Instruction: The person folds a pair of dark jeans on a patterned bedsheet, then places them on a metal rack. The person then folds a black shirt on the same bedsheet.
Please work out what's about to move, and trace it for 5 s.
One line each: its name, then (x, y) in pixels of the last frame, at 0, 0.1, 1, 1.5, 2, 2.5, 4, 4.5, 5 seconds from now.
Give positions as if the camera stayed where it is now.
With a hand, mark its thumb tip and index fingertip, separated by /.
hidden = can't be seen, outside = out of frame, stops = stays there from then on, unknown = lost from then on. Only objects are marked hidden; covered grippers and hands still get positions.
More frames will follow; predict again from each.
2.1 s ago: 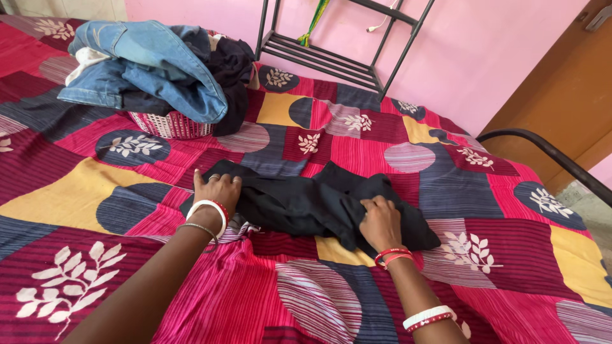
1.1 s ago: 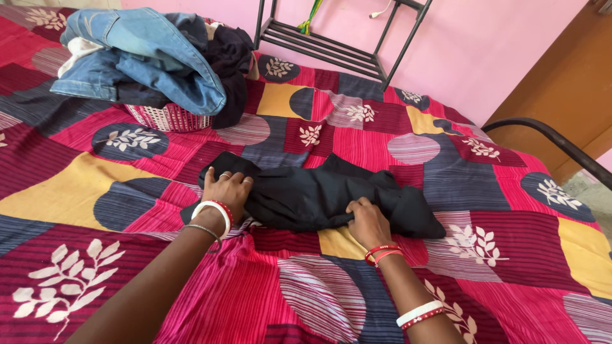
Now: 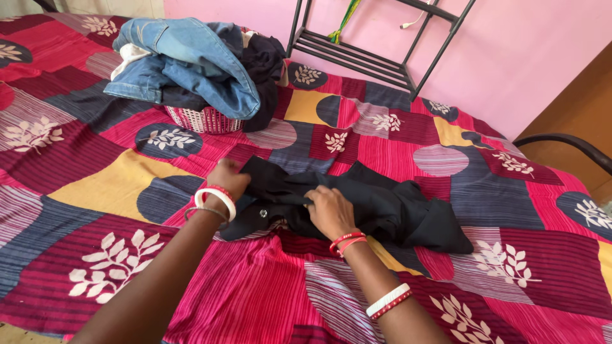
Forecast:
black trousers: (356, 203) (360, 204) (339, 198) (340, 176) (339, 181) (334, 173) (340, 185) (344, 192) (328, 202)
left hand: (248, 173)/(237, 164) (245, 163)/(239, 155) (281, 223)/(282, 199) (280, 158)/(283, 151) (272, 156)/(276, 149) (263, 148)/(270, 142) (315, 174)/(323, 163) (311, 197)/(323, 171) (306, 192)/(301, 182)
right hand: (308, 201)/(306, 195) (311, 190)/(307, 183) (325, 240)/(328, 219) (374, 182)/(374, 175) (359, 210)/(365, 198) (382, 184)/(389, 184) (396, 220)/(407, 211) (424, 170)/(423, 169) (354, 238)/(383, 211)

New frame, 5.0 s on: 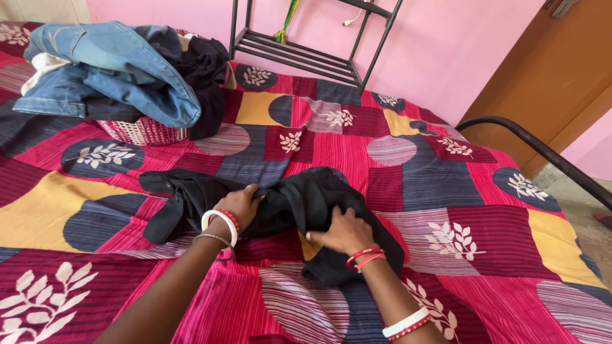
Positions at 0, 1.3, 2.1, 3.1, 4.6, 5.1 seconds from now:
black trousers: (285, 204) (266, 198) (273, 199) (279, 201) (278, 194) (272, 188)
left hand: (261, 197)/(256, 188) (263, 217)/(254, 208) (259, 212)/(267, 199) (248, 183)/(265, 176) (246, 176)/(250, 158) (227, 177)/(224, 142)
right hand: (314, 237)/(340, 208) (313, 196)/(307, 187) (339, 200)/(331, 196) (336, 194)/(337, 164) (352, 201)/(355, 195) (335, 190)/(332, 181)

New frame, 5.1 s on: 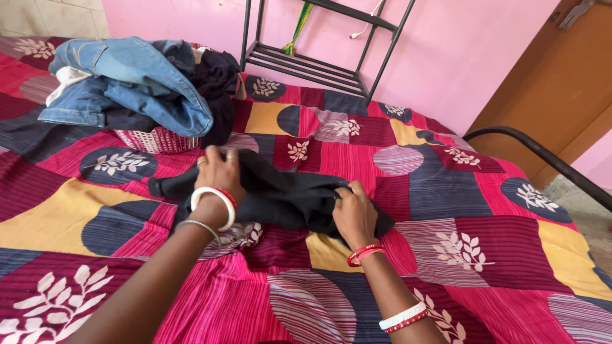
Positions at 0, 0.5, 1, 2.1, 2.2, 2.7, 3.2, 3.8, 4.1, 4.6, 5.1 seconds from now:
black trousers: (277, 195) (246, 192) (293, 200) (290, 228) (239, 209) (233, 214) (283, 226) (276, 233) (277, 235) (260, 159) (225, 198)
left hand: (233, 184)/(231, 150) (311, 203)/(309, 171) (279, 173)/(284, 163) (304, 198)/(307, 168) (310, 192)/(311, 171) (289, 173)/(296, 158) (287, 190)/(283, 180) (250, 245)/(243, 215) (248, 237)/(249, 225) (227, 148)/(232, 131) (273, 222)/(277, 195)
right hand: (339, 198)/(337, 189) (337, 197)/(329, 186) (345, 220)/(349, 211) (335, 186)/(333, 180) (331, 186)/(328, 180) (362, 179)/(354, 164) (359, 196)/(355, 188) (326, 242)/(318, 210) (326, 242)/(317, 222) (335, 185)/(331, 161) (327, 231)/(320, 222)

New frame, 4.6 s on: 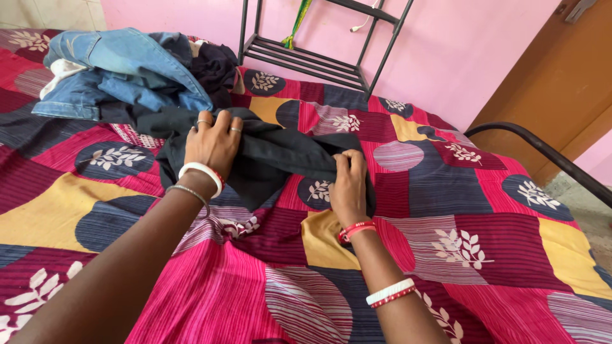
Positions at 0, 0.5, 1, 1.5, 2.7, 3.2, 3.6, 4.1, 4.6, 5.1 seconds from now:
black trousers: (263, 155) (228, 194) (257, 202) (258, 205) (261, 202) (262, 202) (249, 201) (249, 203) (256, 198) (243, 195)
left hand: (230, 143)/(235, 126) (276, 218)/(280, 191) (307, 232)/(317, 216) (314, 252)/(329, 240) (312, 246)/(327, 224) (301, 231)/(309, 202) (294, 208)/(300, 193) (293, 222)/(303, 198) (303, 213)/(309, 201) (284, 207)/(289, 194)
right hand: (339, 181)/(335, 158) (330, 228)/(323, 218) (334, 235)/(327, 219) (361, 203)/(358, 201) (356, 223)/(356, 212) (370, 216)/(375, 213) (385, 231)/(387, 225) (364, 237)/(367, 232) (346, 249)/(366, 230) (366, 210)/(367, 207)

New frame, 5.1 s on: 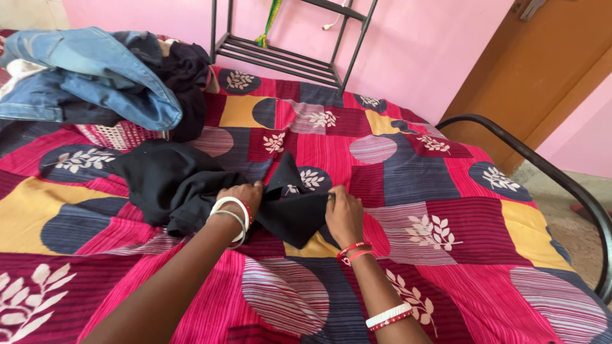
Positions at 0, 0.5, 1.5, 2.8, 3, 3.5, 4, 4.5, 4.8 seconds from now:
black trousers: (208, 190) (210, 192) (213, 197) (213, 198) (212, 196) (216, 197) (222, 195) (228, 200) (227, 202)
left hand: (251, 199)/(256, 187) (291, 219)/(306, 204) (282, 190)/(288, 182) (305, 215)/(319, 203) (302, 218)/(312, 207) (275, 202)/(283, 185) (273, 191)/(278, 175) (310, 215)/(306, 210) (297, 200)/(301, 193)
right hand: (331, 197)/(332, 194) (313, 218)/(311, 208) (314, 220)/(317, 212) (322, 217)/(328, 199) (322, 218)/(321, 203) (358, 199)/(363, 190) (386, 196)/(389, 188) (385, 195)/(390, 182) (391, 198)/(390, 186)

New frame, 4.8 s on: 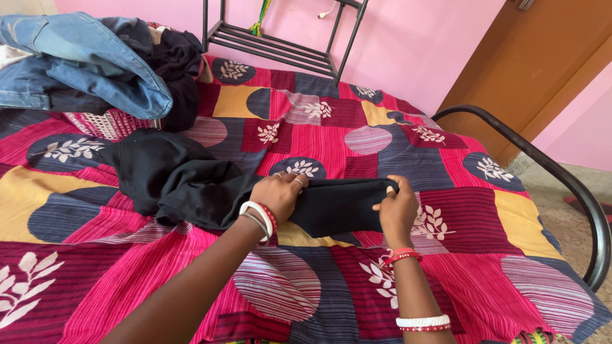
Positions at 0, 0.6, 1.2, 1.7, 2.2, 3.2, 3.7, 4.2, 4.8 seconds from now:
black trousers: (225, 191) (224, 188) (218, 184) (224, 187) (224, 188) (220, 185) (267, 184) (266, 178) (265, 183)
left hand: (295, 190)/(300, 184) (295, 201)/(301, 192) (286, 196)/(281, 178) (287, 203)/(289, 181) (279, 210)/(279, 188) (287, 198)/(293, 186) (251, 183)/(257, 170) (283, 212)/(275, 206) (284, 208)/(287, 202)
right hand: (390, 190)/(389, 178) (320, 187)/(320, 170) (347, 172)/(348, 160) (350, 172)/(348, 159) (365, 172)/(366, 159) (292, 204)/(295, 183) (347, 178)/(345, 166) (377, 187)/(370, 172) (375, 192)/(371, 176)

